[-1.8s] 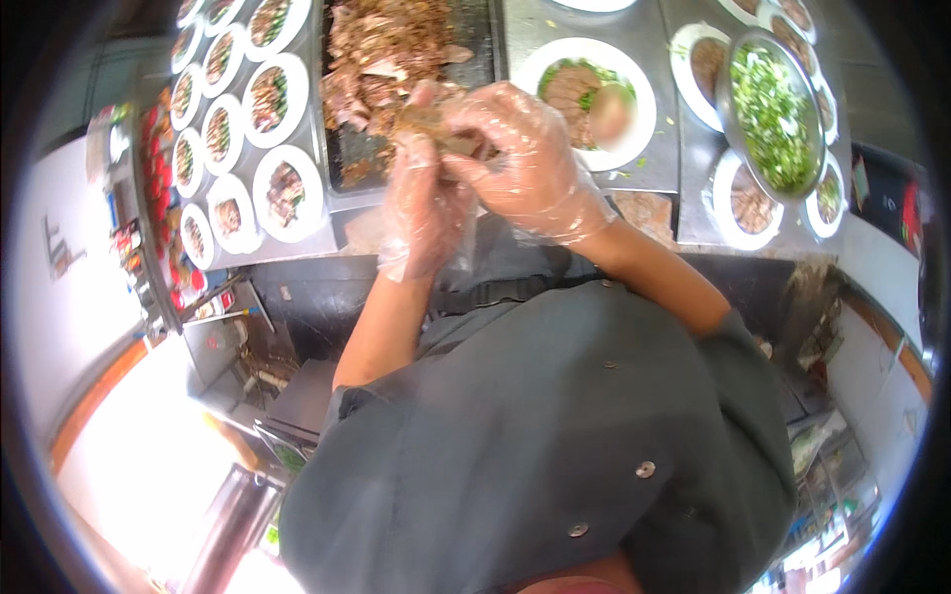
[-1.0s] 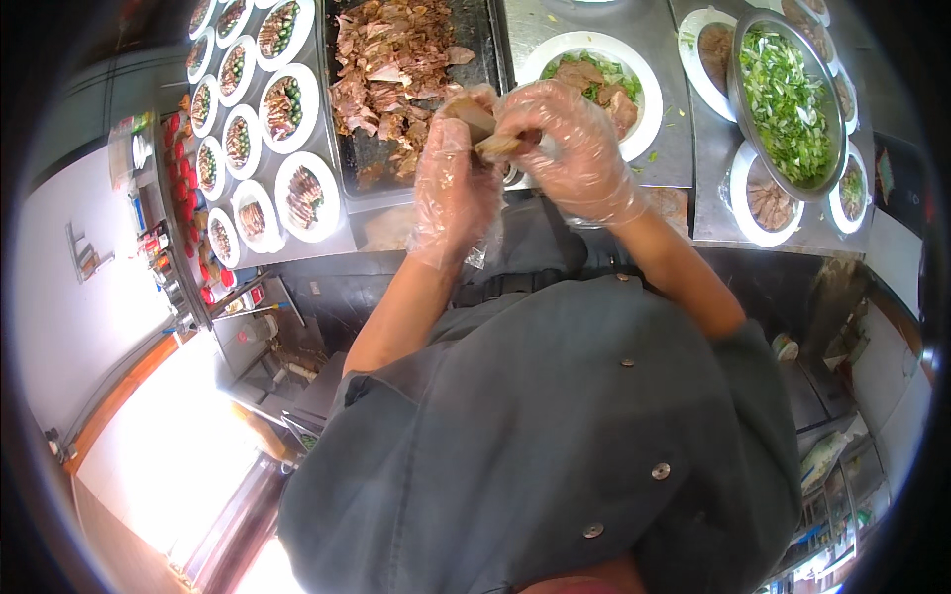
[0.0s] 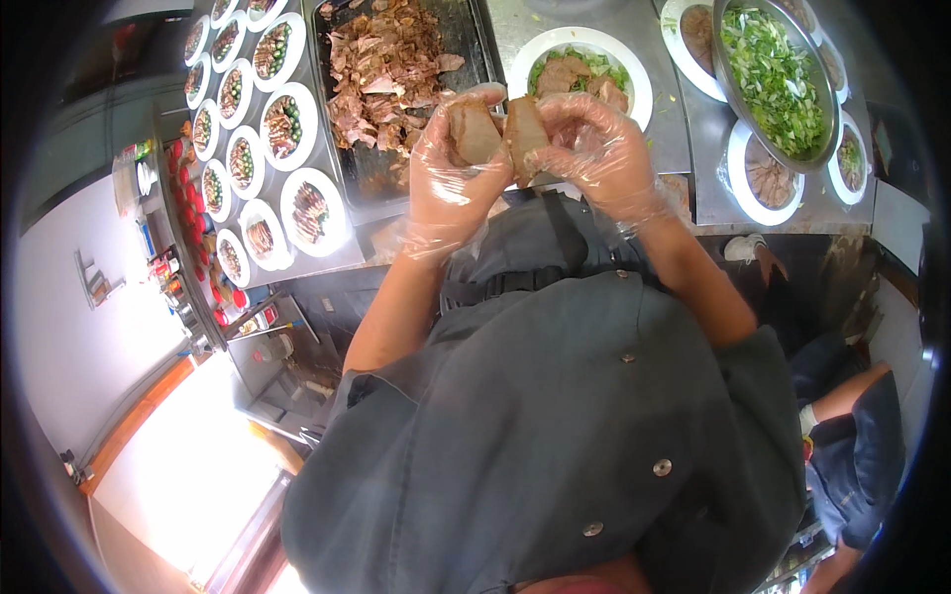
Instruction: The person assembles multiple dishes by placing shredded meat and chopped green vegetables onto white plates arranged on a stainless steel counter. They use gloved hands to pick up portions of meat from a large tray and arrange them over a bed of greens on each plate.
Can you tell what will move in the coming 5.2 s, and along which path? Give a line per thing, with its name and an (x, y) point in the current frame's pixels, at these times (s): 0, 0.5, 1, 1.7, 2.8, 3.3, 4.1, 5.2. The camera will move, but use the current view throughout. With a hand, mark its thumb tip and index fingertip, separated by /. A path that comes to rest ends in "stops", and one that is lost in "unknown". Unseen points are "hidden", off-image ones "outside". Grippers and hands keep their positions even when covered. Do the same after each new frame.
stack of meat slices: (475, 134) (515, 132) (512, 86) (630, 35) (571, 108) (558, 116) (564, 116) (566, 105)
left hand: (506, 148)/(494, 97) (550, 152)/(533, 112) (528, 96)/(515, 78) (631, 50)/(646, 29) (575, 120)/(574, 95) (549, 112)/(567, 94) (554, 114)/(567, 97) (576, 109)/(585, 89)
right hand: (530, 164)/(536, 117) (564, 151)/(565, 143) (621, 91)/(620, 86) (606, 140)/(615, 140) (607, 122)/(606, 111) (611, 122)/(615, 120) (616, 110)/(621, 111) (583, 114)/(592, 103)

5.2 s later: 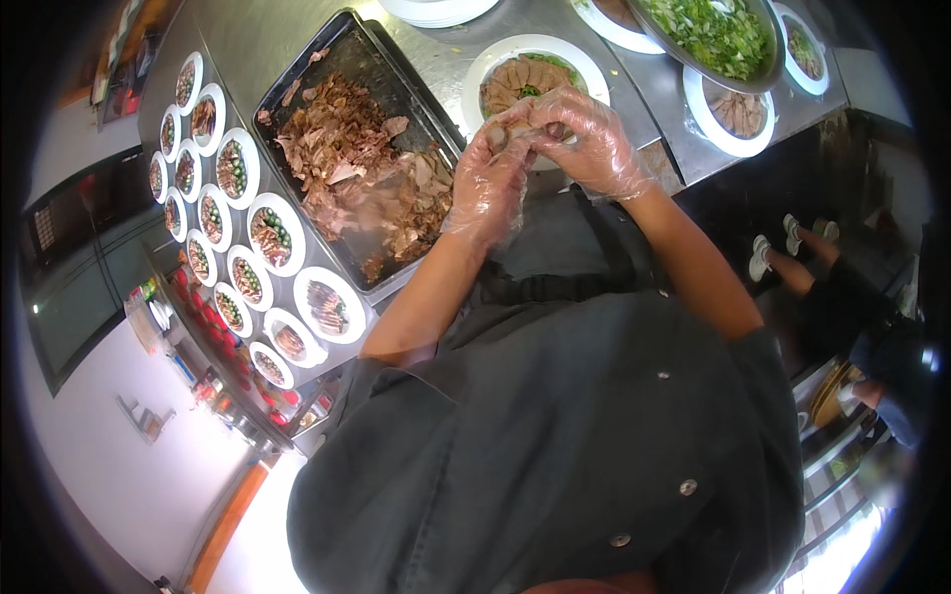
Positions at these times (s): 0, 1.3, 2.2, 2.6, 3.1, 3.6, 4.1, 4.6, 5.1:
stack of meat slices: (513, 135) (459, 135) (516, 155) (501, 154) (535, 134) (532, 140) (539, 130) (548, 124) (550, 125)
left hand: (523, 136)/(524, 110) (489, 134)/(480, 132) (525, 165)/(516, 159) (505, 164)/(497, 155) (536, 154)/(530, 138) (537, 156)/(529, 143) (555, 149)/(542, 144) (557, 148)/(550, 125) (570, 138)/(552, 121)
right hand: (532, 138)/(536, 123) (584, 120)/(588, 116) (578, 114)/(598, 112) (596, 115)/(605, 126) (563, 140)/(560, 128) (556, 149)/(553, 134) (552, 135)/(554, 126) (571, 124)/(572, 113) (575, 139)/(578, 122)

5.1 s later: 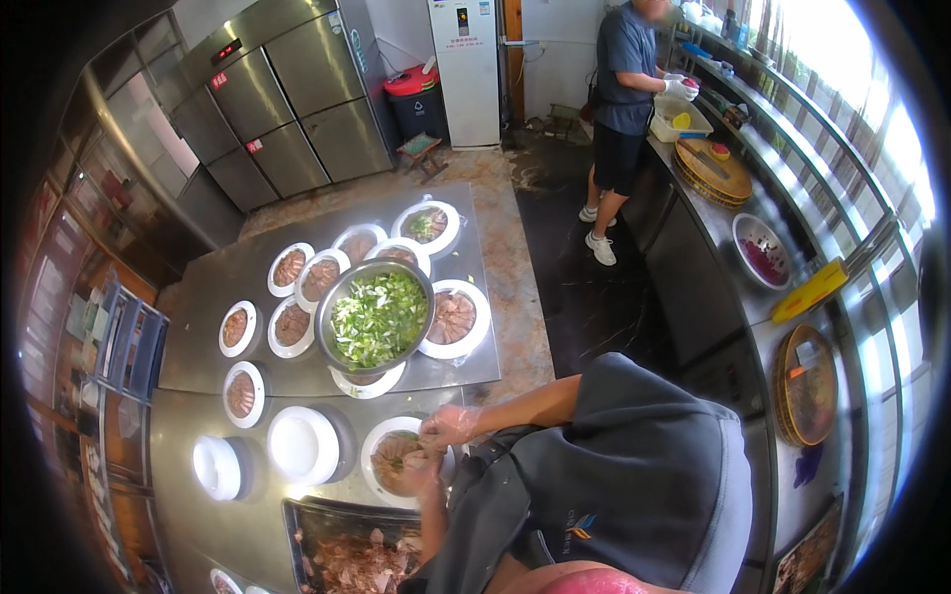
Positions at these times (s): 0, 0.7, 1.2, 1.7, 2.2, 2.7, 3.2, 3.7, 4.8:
stack of meat slices: (422, 456) (424, 507) (422, 488) (423, 494) (403, 482) (399, 475) (433, 479) (432, 479) (418, 474)
left hand: (438, 448)/(424, 451) (430, 494)/(427, 495) (428, 484)/(421, 482) (406, 491)/(408, 478) (397, 487)/(390, 468) (395, 481)/(383, 459) (429, 483)/(426, 484) (431, 477)/(435, 479) (424, 465)/(420, 473)
right hand: (433, 448)/(427, 439) (428, 456)/(419, 445) (423, 463)/(414, 449) (426, 459)/(423, 447) (410, 480)/(401, 474) (405, 467)/(397, 468) (432, 467)/(429, 465) (424, 448)/(407, 449) (426, 450)/(415, 450)

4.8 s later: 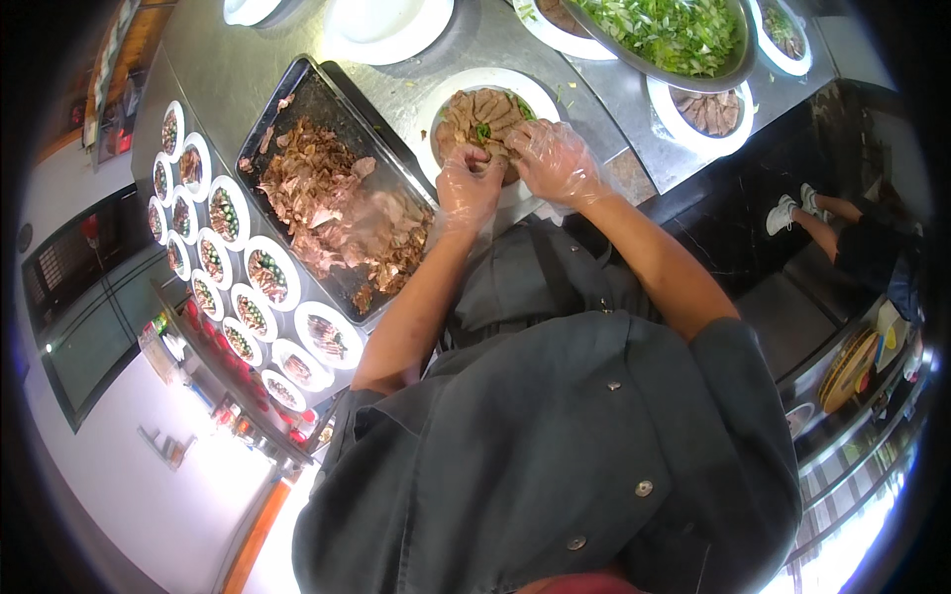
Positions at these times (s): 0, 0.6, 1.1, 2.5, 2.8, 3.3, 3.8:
stack of meat slices: (481, 160) (485, 158) (483, 160) (483, 171) (474, 173) (480, 152) (468, 138)
left hand: (499, 160)/(484, 160) (497, 155)/(487, 158) (498, 154)/(487, 154) (504, 176)/(483, 174) (492, 168)/(476, 170) (478, 152)/(461, 133) (449, 142)/(439, 119)
right hand: (522, 155)/(513, 141) (519, 148)/(505, 133) (526, 161)/(521, 154) (524, 149)/(518, 135) (517, 154)/(515, 141) (488, 136)/(488, 128) (490, 127)/(487, 116)

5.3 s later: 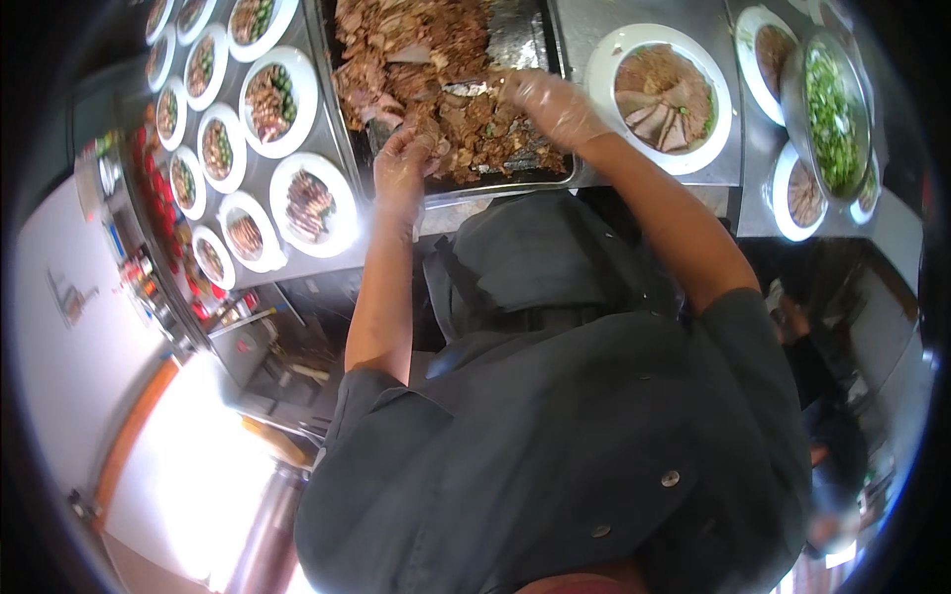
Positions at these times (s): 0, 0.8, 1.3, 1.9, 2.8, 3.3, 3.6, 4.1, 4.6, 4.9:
handful of meat pieces: hidden hidden hidden (488, 87) (537, 90) (556, 87) (640, 120) (710, 144) (691, 120) (670, 90)
small bunch of meat slices: (426, 141) (559, 79) (534, 89) (462, 132) (479, 116) (503, 104) (590, 87) (653, 83) (605, 74) (625, 97)
left hand: (426, 137)/(426, 130) (560, 75)/(560, 60) (551, 80)/(537, 75) (480, 138)/(474, 127) (494, 112)/(485, 103) (518, 113)/(514, 81) (603, 92)/(612, 76) (661, 94)/(658, 83) (608, 68)/(602, 63) (631, 98)/(624, 91)
right hand: (519, 100)/(507, 94) (562, 133)/(565, 131) (548, 148)/(549, 146) (486, 69)/(494, 59) (542, 70)/(537, 53) (559, 80)/(548, 71) (638, 118)/(638, 109) (717, 146)/(719, 136) (686, 136)/(676, 117) (673, 98)/(671, 76)

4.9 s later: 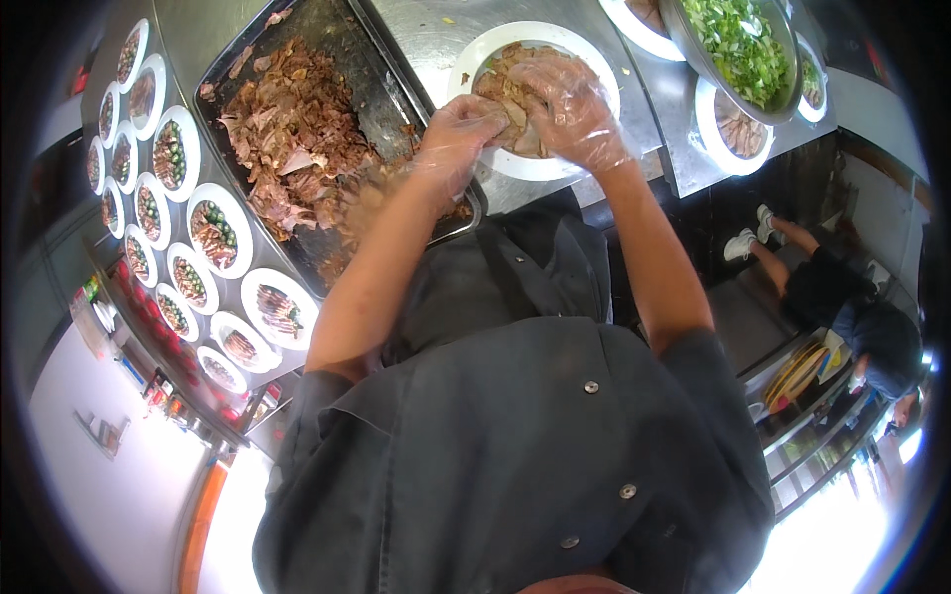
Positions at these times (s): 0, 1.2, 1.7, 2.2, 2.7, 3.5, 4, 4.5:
handful of meat pieces: (535, 92) (559, 93) (552, 92) (555, 93) (553, 97) (541, 85) (555, 98) (555, 98)
small bunch of meat slices: (498, 117) (503, 104) (509, 98) (521, 101) (518, 107) (517, 77) (516, 89) (516, 100)
left hand: (503, 117)/(495, 111) (506, 95)/(498, 83) (516, 101)/(500, 79) (543, 111)/(522, 78) (526, 115)/(517, 87) (505, 92)/(515, 52) (534, 66)/(551, 58) (501, 125)/(497, 81)
right hand: (543, 97)/(527, 78) (553, 95)/(562, 82) (553, 88)/(555, 80) (561, 84)/(567, 72) (555, 93)/(559, 85) (537, 90)/(541, 60) (573, 147)/(580, 124) (563, 143)/(566, 124)

